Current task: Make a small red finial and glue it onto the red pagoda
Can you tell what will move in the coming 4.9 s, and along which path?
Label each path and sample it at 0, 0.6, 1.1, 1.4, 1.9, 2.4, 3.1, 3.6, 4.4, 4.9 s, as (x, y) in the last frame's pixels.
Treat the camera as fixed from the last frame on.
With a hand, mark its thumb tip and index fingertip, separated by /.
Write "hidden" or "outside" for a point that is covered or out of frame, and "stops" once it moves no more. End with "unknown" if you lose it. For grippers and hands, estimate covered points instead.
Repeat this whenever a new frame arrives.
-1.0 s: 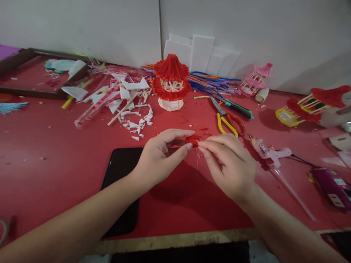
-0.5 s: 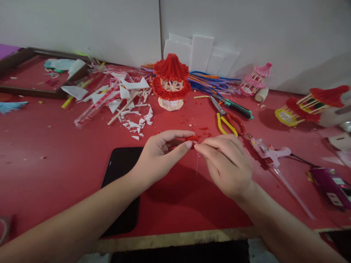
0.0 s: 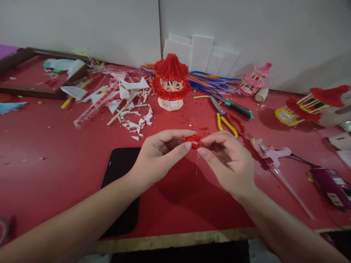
small red pipe-cleaner finial: (194, 142) (198, 149) (199, 152) (185, 133) (188, 136) (190, 139) (193, 141) (194, 140) (199, 149) (196, 149)
left hand: (194, 146)/(195, 135) (197, 153)/(200, 143) (200, 153)/(200, 143) (183, 133)/(183, 127) (189, 140)/(188, 129) (195, 146)/(191, 133) (196, 146)/(195, 135) (193, 143)/(194, 133) (199, 154)/(201, 142) (197, 147)/(197, 142)
right hand: (199, 150)/(202, 146) (201, 152)/(202, 146) (201, 154)/(204, 149) (224, 128)/(221, 125) (209, 126)/(206, 127) (210, 133)/(207, 134) (203, 145)/(197, 146) (201, 146)/(200, 144) (201, 150)/(206, 142) (202, 154)/(198, 146)

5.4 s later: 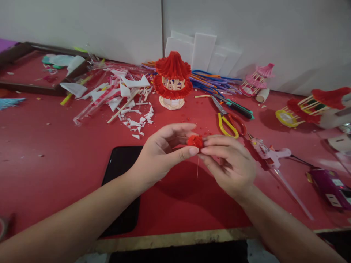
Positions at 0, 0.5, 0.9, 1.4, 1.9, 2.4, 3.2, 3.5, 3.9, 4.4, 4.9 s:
small red pipe-cleaner finial: (195, 142) (199, 148) (197, 148) (192, 145) (191, 149) (195, 150) (197, 143) (191, 139) (196, 146) (196, 147) (196, 153)
left hand: (200, 152)/(196, 131) (200, 153)/(200, 144) (203, 156)/(199, 140) (197, 146)/(196, 142) (200, 152)/(195, 146) (198, 146)/(198, 146) (195, 139)/(198, 138) (192, 134)/(192, 135) (196, 144)/(195, 141) (198, 147)/(194, 141) (200, 153)/(195, 147)
right hand: (203, 154)/(202, 154) (205, 153)/(203, 150) (204, 150)/(202, 146) (210, 141)/(208, 144) (198, 159)/(198, 147) (214, 149)/(212, 151) (204, 153)/(199, 153) (239, 129)/(234, 133) (201, 152)/(201, 145) (200, 153)/(197, 144) (198, 157)/(200, 151)

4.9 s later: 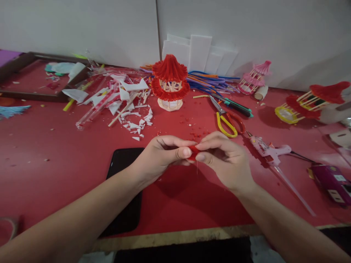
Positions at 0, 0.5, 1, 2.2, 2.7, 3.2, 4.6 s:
small red pipe-cleaner finial: (193, 153) (192, 152) (190, 150) (187, 142) (186, 139) (188, 144) (195, 153)
left hand: (196, 152)/(192, 147) (195, 149)/(192, 147) (195, 145)/(190, 146) (197, 152)/(188, 138) (195, 148)/(188, 135) (195, 153)/(190, 137) (199, 153)/(201, 142)
right hand: (195, 157)/(197, 151) (194, 157)/(194, 149) (197, 155)/(193, 153) (212, 137)/(207, 141) (210, 138)/(211, 142) (205, 142)/(198, 138) (196, 160)/(195, 154)

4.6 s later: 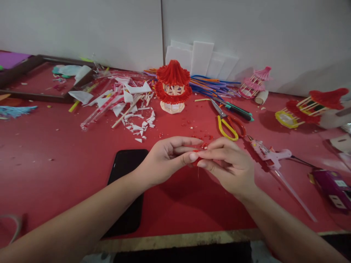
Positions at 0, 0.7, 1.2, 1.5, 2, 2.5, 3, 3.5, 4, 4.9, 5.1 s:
small red pipe-cleaner finial: (197, 156) (198, 156) (198, 155) (197, 157) (196, 155) (199, 147) (195, 148) (196, 148) (197, 148) (196, 151) (194, 152)
left hand: (201, 155)/(203, 145) (203, 168)/(200, 150) (200, 165)/(209, 150) (198, 159)/(212, 150) (201, 163)/(208, 145) (198, 149)/(200, 136) (200, 151)/(199, 142) (201, 152)/(199, 143) (201, 154)/(199, 142) (201, 159)/(201, 147) (200, 159)/(200, 147)
right hand: (198, 162)/(198, 157) (200, 162)/(205, 156) (200, 163)/(204, 143) (199, 161)/(205, 139) (199, 158)/(204, 139) (202, 155)/(203, 142) (201, 154)/(196, 148) (199, 154)/(198, 148) (199, 154)/(198, 148) (201, 156)/(199, 152) (199, 158)/(198, 153)

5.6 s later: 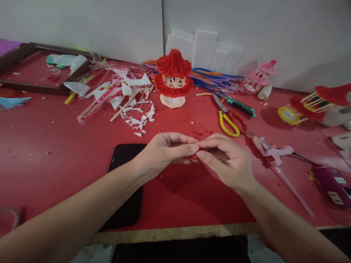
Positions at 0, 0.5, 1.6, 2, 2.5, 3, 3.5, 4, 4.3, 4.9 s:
small red pipe-cleaner finial: (194, 156) (195, 147) (196, 142) (187, 126) (166, 29) (170, 42) (169, 39) (171, 42) stops
left hand: (202, 148)/(199, 146) (197, 138)/(197, 141) (198, 139)/(195, 135) (190, 126)/(186, 119) (161, 40)/(168, 32) (165, 51)/(174, 46) (164, 33)/(173, 45) (150, 18)/(157, 18) (143, 2)/(145, 10) outside
right hand: (198, 154)/(196, 150) (200, 152)/(198, 143) (197, 152)/(199, 143) (206, 146)/(203, 139) (207, 143)/(202, 139) (207, 144)/(200, 142) (208, 143)/(201, 141) (210, 140)/(203, 136) (212, 136)/(205, 130) (207, 122)/(200, 139)

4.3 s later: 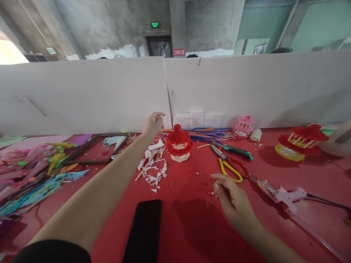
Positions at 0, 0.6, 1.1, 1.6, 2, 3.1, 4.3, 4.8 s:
left hand: (164, 113)/(164, 115) (168, 121)/(167, 128) (149, 120)/(150, 129) (161, 132)/(159, 131) (171, 149)/(170, 149) (175, 145)/(174, 145) (175, 149)/(172, 152) (173, 149)/(172, 149)
right hand: (216, 186)/(210, 180) (206, 176)/(207, 189) (195, 174)/(192, 179) (209, 191)/(203, 184) (210, 187)/(206, 187) (210, 189)/(207, 191) stops

